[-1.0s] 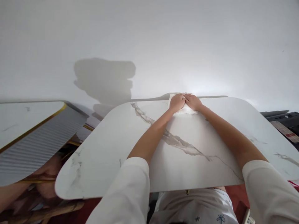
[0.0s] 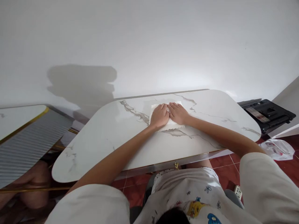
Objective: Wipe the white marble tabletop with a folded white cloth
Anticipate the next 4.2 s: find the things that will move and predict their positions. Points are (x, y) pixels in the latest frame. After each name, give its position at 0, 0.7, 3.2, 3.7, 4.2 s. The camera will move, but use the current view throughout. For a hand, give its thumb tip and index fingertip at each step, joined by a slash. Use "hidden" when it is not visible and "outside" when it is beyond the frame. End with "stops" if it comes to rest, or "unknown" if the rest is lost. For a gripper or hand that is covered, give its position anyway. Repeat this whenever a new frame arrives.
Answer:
folded white cloth: (167, 116) (171, 148) (176, 115) (174, 117) (173, 99)
left hand: (167, 111)/(169, 106) (169, 139)/(170, 126) (174, 111)/(176, 99) (171, 106)/(175, 105) (170, 91)/(173, 94)
right hand: (169, 112)/(167, 105) (172, 140)/(167, 129) (250, 91)/(248, 82) (175, 105)/(172, 103) (174, 91)/(172, 94)

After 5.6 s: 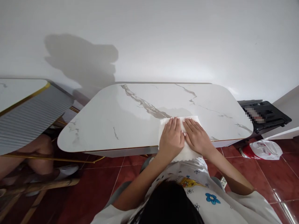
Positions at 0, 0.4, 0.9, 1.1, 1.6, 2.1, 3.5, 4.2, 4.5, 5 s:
folded white cloth: (181, 139) (186, 132) (185, 97) (183, 91) (182, 92) (178, 125) (192, 92) (193, 94) (196, 115) (221, 132)
left hand: (180, 131)/(180, 117) (187, 124)/(188, 113) (184, 91)/(184, 87) (183, 86)/(183, 83) (182, 88)/(182, 83) (180, 118)/(180, 107) (193, 85)/(192, 81) (193, 90)/(192, 84) (196, 110)/(196, 101) (222, 127)/(216, 113)
right hand: (183, 132)/(180, 121) (190, 125)/(186, 116) (187, 91)/(183, 88) (185, 86)/(182, 83) (184, 87)/(182, 83) (182, 118)/(181, 108) (196, 86)/(192, 82) (196, 89)/(193, 85) (198, 110)/(195, 101) (225, 125)/(218, 113)

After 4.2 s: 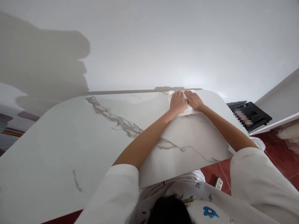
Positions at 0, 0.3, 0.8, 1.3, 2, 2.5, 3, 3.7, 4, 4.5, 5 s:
folded white cloth: (184, 103) (190, 130) (220, 150) (199, 108) (191, 99) (210, 137) (229, 143) (209, 102) (204, 96) (181, 96) (140, 96)
left hand: (184, 99)/(182, 92) (191, 126)/(189, 113) (221, 145)/(212, 127) (201, 102)/(199, 96) (193, 94)/(192, 89) (213, 131)/(209, 118) (236, 138)/(227, 124) (213, 97)/(209, 91) (205, 92)/(202, 87) (181, 92)/(180, 88) (137, 89)/(141, 89)
right hand: (187, 98)/(183, 92) (193, 124)/(188, 114) (223, 139)/(214, 126) (203, 103)/(198, 97) (195, 94)/(192, 89) (215, 130)/(208, 119) (235, 135)/(226, 124) (213, 97)/(208, 92) (206, 92)/(202, 88) (183, 93)/(181, 88) (140, 90)/(140, 87)

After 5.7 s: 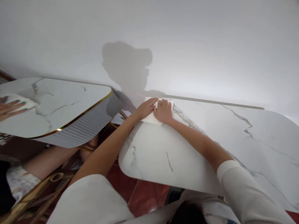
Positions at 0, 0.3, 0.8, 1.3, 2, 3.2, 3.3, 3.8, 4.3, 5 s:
folded white cloth: (156, 111) (141, 138) (142, 168) (157, 120) (164, 104) (157, 166) (161, 156) (174, 114) (175, 103) (174, 117)
left hand: (154, 106)/(159, 100) (137, 132)/(143, 120) (139, 158)/(144, 139) (156, 114)/(160, 107) (164, 97)/(167, 94) (156, 155)/(161, 140) (160, 146)/(163, 133) (174, 106)/(176, 102) (175, 95)/(177, 94) (173, 110)/(177, 105)
right hand: (155, 108)/(160, 100) (137, 135)/(144, 122) (142, 165)/(145, 144) (158, 117)/(160, 108) (164, 99)/(167, 94) (158, 165)/(161, 144) (161, 155)/(165, 136) (175, 110)/(176, 102) (177, 98)/(177, 96) (175, 113)/(178, 105)

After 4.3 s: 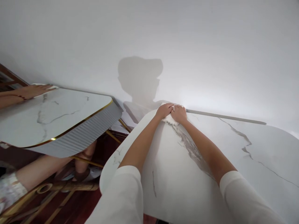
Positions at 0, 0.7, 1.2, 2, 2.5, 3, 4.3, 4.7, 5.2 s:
folded white cloth: (171, 114) (168, 130) (142, 193) (180, 145) (182, 116) (182, 118) (188, 158) (191, 121) (191, 117)
left hand: (172, 107)/(174, 106) (167, 123)/(172, 117) (143, 180)/(152, 158) (180, 136)/(183, 129) (183, 110)/(183, 112) (182, 114)/(184, 111) (189, 151)/(191, 140) (191, 115)/(193, 112) (192, 110)/(193, 113)
right hand: (173, 109)/(173, 108) (168, 126)/(172, 117) (142, 194)/(151, 165) (182, 141)/(181, 129) (185, 111)/(185, 110) (184, 117)/(184, 111) (190, 154)/(189, 139) (195, 115)/(192, 113) (195, 110)/(194, 112)

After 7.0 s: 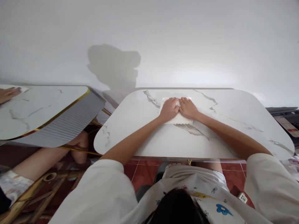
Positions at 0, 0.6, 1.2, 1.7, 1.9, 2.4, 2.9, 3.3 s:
folded white cloth: (178, 111) (178, 93) (175, 106) (171, 150) (184, 152) (194, 114) (188, 94) (188, 95)
left hand: (177, 106)/(181, 100) (177, 87)/(181, 87) (176, 101)/(179, 97) (172, 143)/(175, 129) (185, 147)/(188, 131) (194, 107)/(195, 101) (188, 88)/(190, 89) (188, 90)/(190, 88)
right hand: (180, 107)/(180, 99) (180, 87)/(179, 88) (178, 102)/(178, 96) (175, 145)/(173, 130) (189, 147)/(184, 132) (197, 108)/(195, 101) (191, 88)/(190, 89) (192, 90)/(190, 87)

